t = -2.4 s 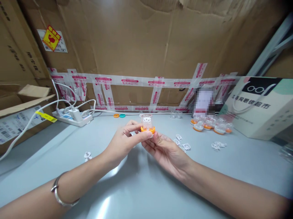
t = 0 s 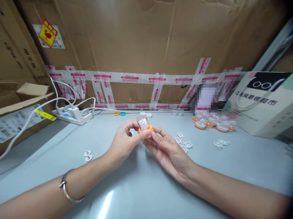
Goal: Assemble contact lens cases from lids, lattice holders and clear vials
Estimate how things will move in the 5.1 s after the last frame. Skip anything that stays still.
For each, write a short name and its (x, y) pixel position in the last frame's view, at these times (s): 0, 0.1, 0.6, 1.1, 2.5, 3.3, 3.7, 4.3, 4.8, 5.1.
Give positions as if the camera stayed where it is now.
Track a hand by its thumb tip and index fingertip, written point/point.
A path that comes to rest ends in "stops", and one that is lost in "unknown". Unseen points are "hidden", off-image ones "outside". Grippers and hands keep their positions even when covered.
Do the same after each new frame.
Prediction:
assembled clear lens case with orange lid: (145, 125) (145, 125) (149, 133) (214, 107) hidden hidden hidden hidden hidden hidden
orange round lid: (117, 114) (117, 114) (117, 114) (117, 114) (117, 114) (117, 114) (117, 114) (117, 114) (118, 112) (151, 127)
left hand: (149, 130)/(145, 131) (150, 130)/(145, 131) (150, 142)/(151, 133) (149, 140)/(150, 133) (94, 132)/(94, 133) (135, 134)/(138, 137) (152, 140)/(155, 140) (116, 115)/(114, 113) (123, 114)/(117, 114) (150, 130)/(149, 126)
right hand: (154, 133)/(152, 129) (153, 133)/(152, 129) (146, 137)/(150, 132) (212, 107)/(210, 109) (174, 126)/(176, 131) (173, 131)/(174, 136) (171, 134)/(171, 140) (171, 134)/(171, 139) (172, 134)/(171, 140) (170, 136)/(168, 141)

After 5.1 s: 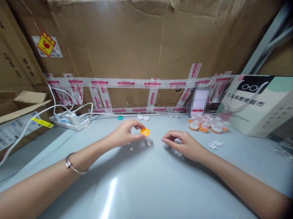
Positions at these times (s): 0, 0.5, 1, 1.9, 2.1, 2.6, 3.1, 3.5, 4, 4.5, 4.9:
orange round lid: (145, 132) (149, 143) (146, 146) stops
left hand: (145, 134)/(144, 130) (152, 147)/(150, 142) (147, 146)/(145, 137) (91, 139)/(90, 139) (95, 137)/(95, 138) (145, 141)/(146, 141) (148, 144)/(149, 144) (140, 144)/(145, 144) (139, 150)/(149, 148) stops
right hand: (164, 140)/(163, 144) (163, 141)/(162, 145) (162, 140)/(161, 144) (163, 140)/(163, 145) (162, 141)/(163, 145) (162, 142)/(162, 146) (162, 143)/(161, 147) (161, 145)/(157, 146) (151, 146)/(146, 143) (149, 146)/(143, 145) (151, 146)/(146, 144)

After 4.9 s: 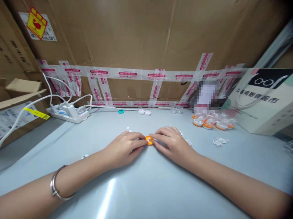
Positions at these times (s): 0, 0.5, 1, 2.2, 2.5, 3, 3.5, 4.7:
left hand: (143, 146)/(151, 144) (143, 146)/(151, 142) (143, 145)/(151, 142) (142, 146)/(151, 143) (142, 145)/(151, 142) (141, 146)/(151, 143) (139, 149)/(150, 147) (128, 132)/(132, 133)
right hand: (154, 141)/(149, 138) (154, 144)/(150, 141) (153, 144)/(149, 142) (153, 144)/(148, 142) (153, 144)/(147, 142) (155, 145)/(148, 144) (156, 147)/(147, 144) (155, 144)/(150, 138)

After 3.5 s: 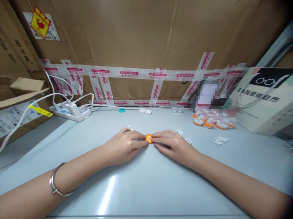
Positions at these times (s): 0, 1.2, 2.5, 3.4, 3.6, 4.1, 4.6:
small white gear: hidden (131, 135) (139, 136) (147, 138) stops
left hand: (140, 146)/(150, 144) (129, 130)/(133, 131) (139, 136)/(139, 136) (143, 139)/(149, 139) (143, 141)/(148, 142) (144, 142)/(146, 144) (136, 136)/(137, 138)
right hand: (156, 144)/(148, 142) (156, 142)/(150, 136) (151, 142)/(147, 138) (150, 143)/(146, 139) stops

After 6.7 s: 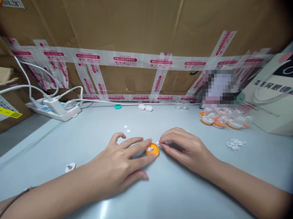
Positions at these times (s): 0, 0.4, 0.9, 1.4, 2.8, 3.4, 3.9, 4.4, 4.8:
orange round lid: (152, 150) (150, 150) (151, 154) (151, 154) (155, 158) (153, 159) stops
small white gear: (150, 149) (149, 152) (150, 157) (151, 157) hidden hidden hidden hidden hidden
small white gear: (158, 144) (158, 143) (154, 152) (154, 153) hidden hidden hidden hidden hidden
left hand: (147, 174)/(158, 157) (147, 177)/(158, 156) (148, 180)/(160, 161) (148, 182)/(160, 161) (151, 159)/(152, 161) (154, 154)/(149, 156) (150, 152)/(146, 156) (150, 153)/(147, 153) (146, 160)/(149, 156)
right hand: (165, 144)/(160, 145) (164, 144)/(160, 145) (161, 154)/(157, 155) (162, 156)/(156, 157) (156, 166)/(150, 155) (156, 170)/(158, 167) (155, 169)/(157, 167) (155, 168)/(154, 165) (156, 169)/(153, 152)

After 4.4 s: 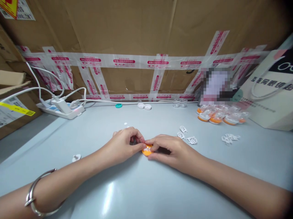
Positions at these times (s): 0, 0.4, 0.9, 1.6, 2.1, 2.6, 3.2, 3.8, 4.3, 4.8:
white round cap with centre hole: (147, 106) (147, 106) (147, 106) (147, 106) (147, 106) (147, 106) (147, 106) (154, 129) (147, 144) (146, 145)
left hand: (146, 145)/(144, 146) (142, 151)/(145, 148) (143, 150)/(147, 152) (143, 149)/(146, 150) (143, 149)/(146, 149) (131, 134)/(127, 138) (130, 137)/(130, 139) (141, 162)/(142, 142) (148, 154)/(143, 144) (147, 153)/(144, 144)
right hand: (150, 157)/(149, 155) (151, 158)/(148, 144) (150, 155)/(149, 153) (150, 153)/(146, 145) (151, 154)/(150, 148) (164, 118)/(163, 119) (145, 106)/(148, 107) (154, 128)/(153, 131) (149, 152)/(146, 143) (148, 154)/(145, 144)

